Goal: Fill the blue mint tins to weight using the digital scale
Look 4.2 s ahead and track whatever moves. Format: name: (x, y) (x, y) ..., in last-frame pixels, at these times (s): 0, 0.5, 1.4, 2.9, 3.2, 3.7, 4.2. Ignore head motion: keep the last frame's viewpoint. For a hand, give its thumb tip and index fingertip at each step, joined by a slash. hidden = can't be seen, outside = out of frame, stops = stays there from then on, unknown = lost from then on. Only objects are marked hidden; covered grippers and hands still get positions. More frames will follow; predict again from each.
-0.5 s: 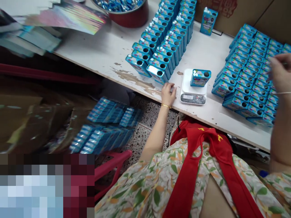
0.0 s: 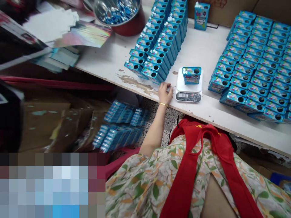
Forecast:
left hand: (174, 86)/(172, 86) (174, 89)/(174, 87) (174, 87)/(174, 87) (192, 85)/(187, 68) (199, 78)/(198, 68) (189, 74)/(189, 68) (171, 90)/(171, 89)

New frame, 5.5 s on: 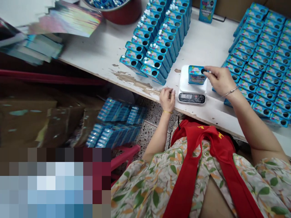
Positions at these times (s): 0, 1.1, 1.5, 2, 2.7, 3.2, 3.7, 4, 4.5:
blue mint tin: (197, 75) (197, 75) (197, 75) (222, 93) (220, 92) stops
blue mint tin: (207, 10) (207, 10) (207, 10) (207, 10) (207, 11) (196, 68) (194, 73) stops
left hand: (174, 90)/(174, 90) (174, 90)/(174, 91) (190, 88)/(183, 70) (217, 98)/(222, 89) (207, 13)/(211, 2) (194, 67)/(193, 60) (179, 80)/(179, 75) (175, 94)/(175, 91) (180, 83)/(179, 73)

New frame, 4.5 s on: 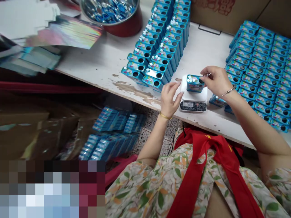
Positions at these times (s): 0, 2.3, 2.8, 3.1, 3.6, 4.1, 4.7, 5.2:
left hand: (183, 93)/(181, 83) (177, 105)/(176, 97) (177, 102)/(173, 97) stops

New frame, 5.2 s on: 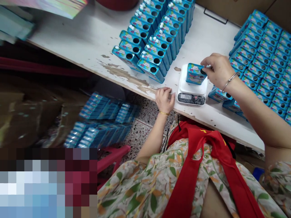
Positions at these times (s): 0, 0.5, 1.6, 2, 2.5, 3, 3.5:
right hand: (199, 66)/(198, 68) (204, 63)/(195, 53) unknown

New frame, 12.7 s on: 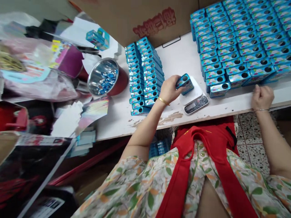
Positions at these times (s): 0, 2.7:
left hand: (184, 87)/(181, 78) outside
right hand: (257, 86)/(257, 94) outside

